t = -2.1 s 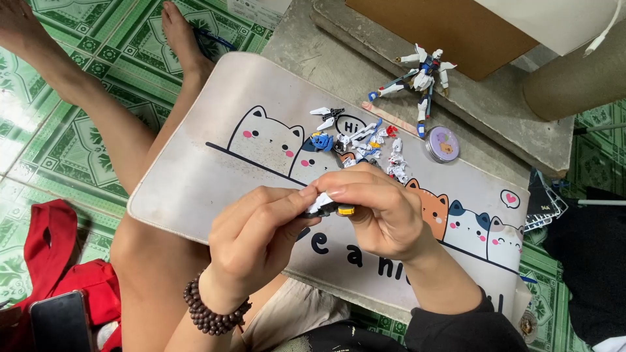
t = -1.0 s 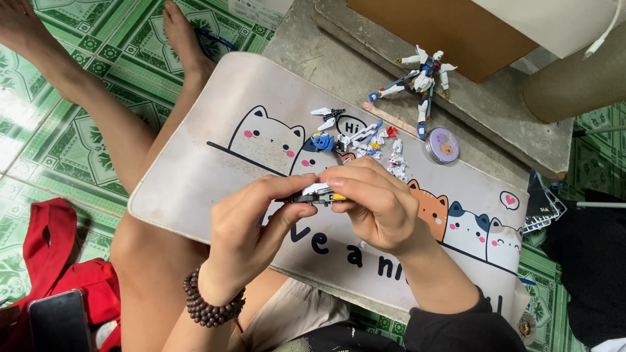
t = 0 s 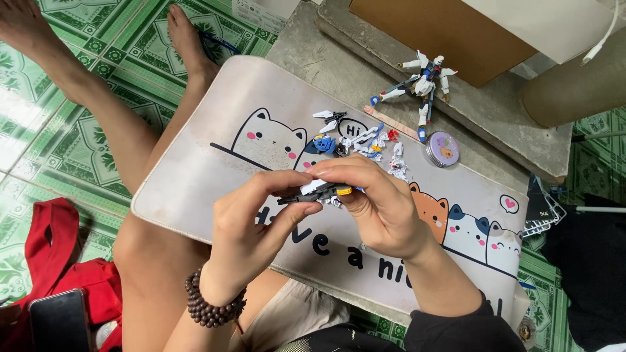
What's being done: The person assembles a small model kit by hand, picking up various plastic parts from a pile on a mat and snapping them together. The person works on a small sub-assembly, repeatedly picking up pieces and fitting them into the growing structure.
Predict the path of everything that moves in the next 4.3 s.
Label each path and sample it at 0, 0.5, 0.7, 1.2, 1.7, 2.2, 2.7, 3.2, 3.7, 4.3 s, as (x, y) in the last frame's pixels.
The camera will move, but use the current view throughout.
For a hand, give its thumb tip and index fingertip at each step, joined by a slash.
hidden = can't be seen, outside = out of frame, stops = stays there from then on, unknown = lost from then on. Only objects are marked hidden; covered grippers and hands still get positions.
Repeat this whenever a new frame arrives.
dark gray model frame with yellow accent: (319, 195) (314, 182) (316, 182) (315, 188) (312, 188) (314, 192) (314, 160) (308, 168) (301, 164) (304, 175)
white armor shell piece: (314, 186) (309, 177) (313, 175) (303, 180) (290, 167) (290, 178) (317, 172) (300, 182) (304, 180) (315, 184)
left hand: (317, 208)/(303, 179) (311, 194)/(299, 173) (313, 193)/(301, 173) (289, 184)/(308, 175) (267, 172)/(282, 160) (274, 180)/(277, 169) (320, 183)/(310, 175) (309, 206)/(260, 189) (313, 204)/(295, 183) (312, 190)/(306, 182)
right hand: (335, 191)/(321, 176) (328, 189)/(317, 167) (326, 189)/(319, 163) (325, 194)/(308, 173) (336, 188)/(318, 171) (333, 198)/(315, 171) (332, 188)/(326, 155) (316, 209)/(318, 180) (324, 200)/(315, 169) (335, 187)/(313, 171)

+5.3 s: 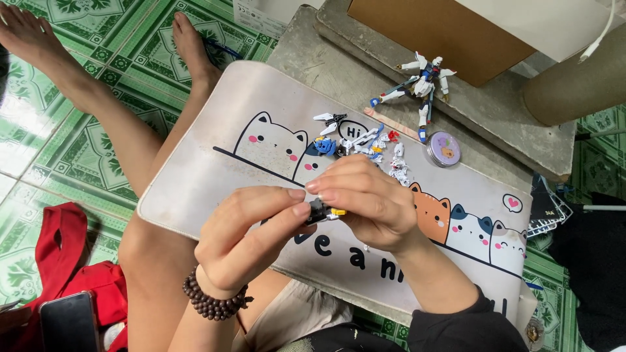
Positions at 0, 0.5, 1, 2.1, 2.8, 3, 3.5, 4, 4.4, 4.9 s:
dark gray model frame with yellow accent: (319, 210) (318, 222) (332, 225) (313, 200) (310, 199) (313, 199) (312, 209) (310, 215) (308, 227) (312, 225)
white armor shell piece: hidden hidden hidden (301, 208) (298, 207) (301, 209) (307, 217) (314, 224) (313, 234) (314, 232)
left hand: (310, 215)/(305, 208) (309, 232)/(304, 220) (313, 244)/(320, 226) (316, 221)/(243, 152) (308, 216)/(240, 167) (310, 216)/(245, 182) (316, 222)/(250, 193) (329, 233)/(307, 192) (327, 244)/(309, 217) (328, 242)/(308, 214)
right hand: (327, 211)/(321, 197) (331, 213)/(329, 211) (338, 214)/(338, 209) (332, 194)/(332, 182) (332, 186)/(333, 184) (338, 183)/(335, 183) (332, 203)/(326, 198) (329, 218)/(323, 207) (338, 230)/(321, 215) (329, 238)/(322, 212)

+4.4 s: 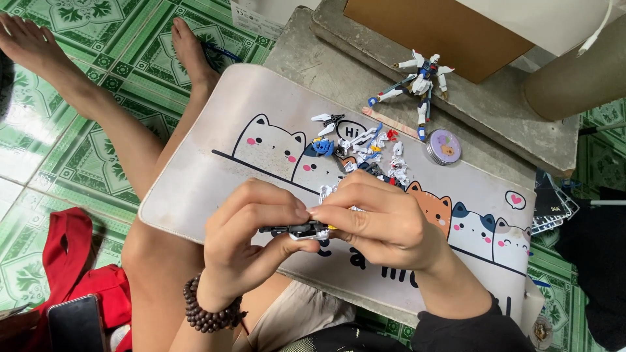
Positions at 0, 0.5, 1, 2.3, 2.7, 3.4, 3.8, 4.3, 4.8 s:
dark gray model frame with yellow accent: (301, 229) (305, 227) (378, 130) (422, 189) (422, 178) (410, 171) (405, 170) (402, 184) (403, 183)
white armor shell piece: (311, 236) (312, 233) (292, 147) (311, 189) stops
left hand: (320, 245)/(301, 218) (321, 243)/(301, 215) (300, 159)/(266, 115) unknown
right hand: (332, 230)/(313, 217) (322, 239)/(315, 213) (396, 146)/(392, 127) (433, 178)/(425, 179) (431, 169)/(426, 165) (424, 166)/(416, 161) (412, 173)/(419, 165) (403, 194)/(406, 181) (404, 188)/(396, 180)

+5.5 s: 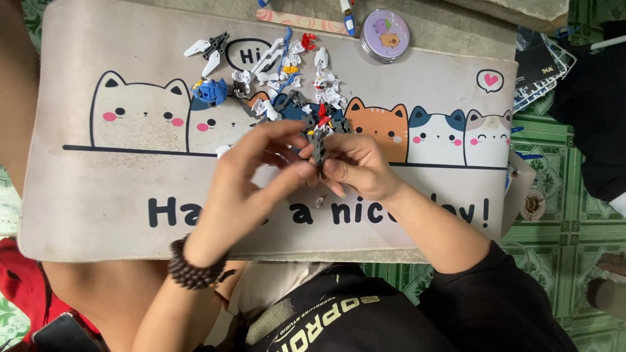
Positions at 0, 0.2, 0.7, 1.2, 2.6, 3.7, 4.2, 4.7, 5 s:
dark gray model frame with yellow accent: (319, 150) (323, 145) (323, 141) (327, 133) (310, 145) stops
white armor shell piece: (224, 151) hidden hidden hidden (297, 145) (298, 148) stops
tiny white plastic part: (319, 201) (319, 201) (319, 201) (281, 161) hidden hidden hidden hidden hidden
left hand: (309, 172)/(304, 128) (227, 161)/(233, 137) (249, 190)/(243, 170) (260, 177)/(270, 154) (298, 160)/(300, 132) (301, 163)/(301, 133) (306, 163)/(303, 133) (301, 163)/(305, 136) (297, 160)/(302, 135)
right hand: (327, 167)/(309, 156) (331, 158)/(313, 147) (329, 156)/(313, 142) (328, 150)/(319, 132) (318, 157)/(321, 144) (320, 155)/(323, 143) stops

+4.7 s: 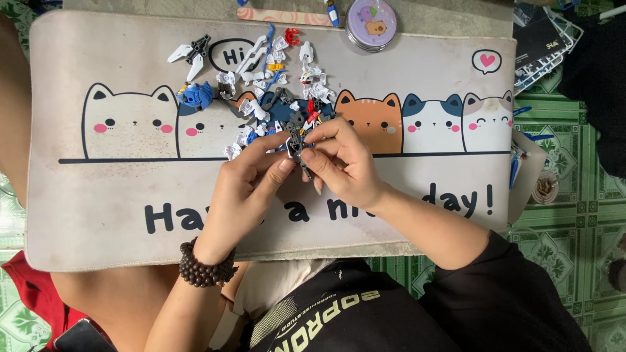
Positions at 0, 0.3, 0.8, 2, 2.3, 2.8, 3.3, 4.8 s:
dark gray model frame with yellow accent: (297, 142) (298, 143) (298, 143) (287, 160) (284, 159) (278, 155) (277, 155) (288, 152)
white armor shell piece: (291, 148) (292, 147) (292, 149) (299, 163) (296, 161) (291, 156) (290, 155) (283, 162)
left hand: (287, 163)/(289, 135) (282, 160)/(286, 134) (287, 163)/(287, 135) (281, 163)/(293, 147) (274, 156)/(291, 147) (267, 154)/(289, 141) (269, 156)/(279, 142) (275, 165)/(266, 117)
right hand: (308, 153)/(308, 142) (307, 152)/(307, 141) (307, 154)/(307, 143) (295, 175)/(303, 156) (290, 178)/(300, 154) (290, 174)/(295, 153) (298, 168)/(291, 148) (303, 161)/(288, 169)

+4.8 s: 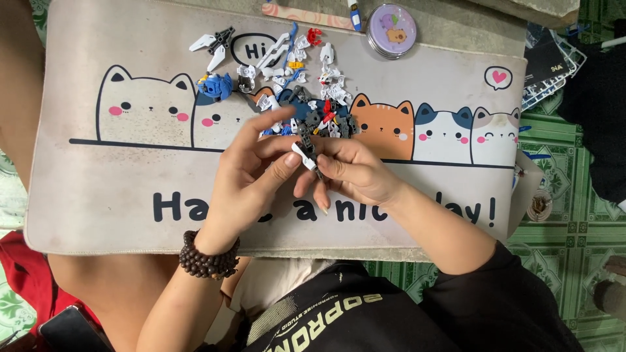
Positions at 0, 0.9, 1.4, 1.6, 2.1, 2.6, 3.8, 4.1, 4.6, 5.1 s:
left hand: (297, 159)/(292, 110) (317, 164)/(304, 135) (307, 165)/(295, 141) (306, 168)/(291, 146) (302, 170)/(292, 145) (304, 179)/(288, 147) (297, 177)/(293, 142) (294, 173)/(296, 136) (299, 172)/(292, 142) (297, 175)/(294, 149)
right hand: (321, 158)/(305, 164) (328, 152)/(310, 168) (322, 158)/(309, 176) (319, 159)/(309, 177) (320, 166)/(306, 167) (319, 169)/(307, 184) (320, 172)/(307, 168) (323, 168)/(315, 173) (316, 168)/(310, 171) (318, 174)/(313, 178)

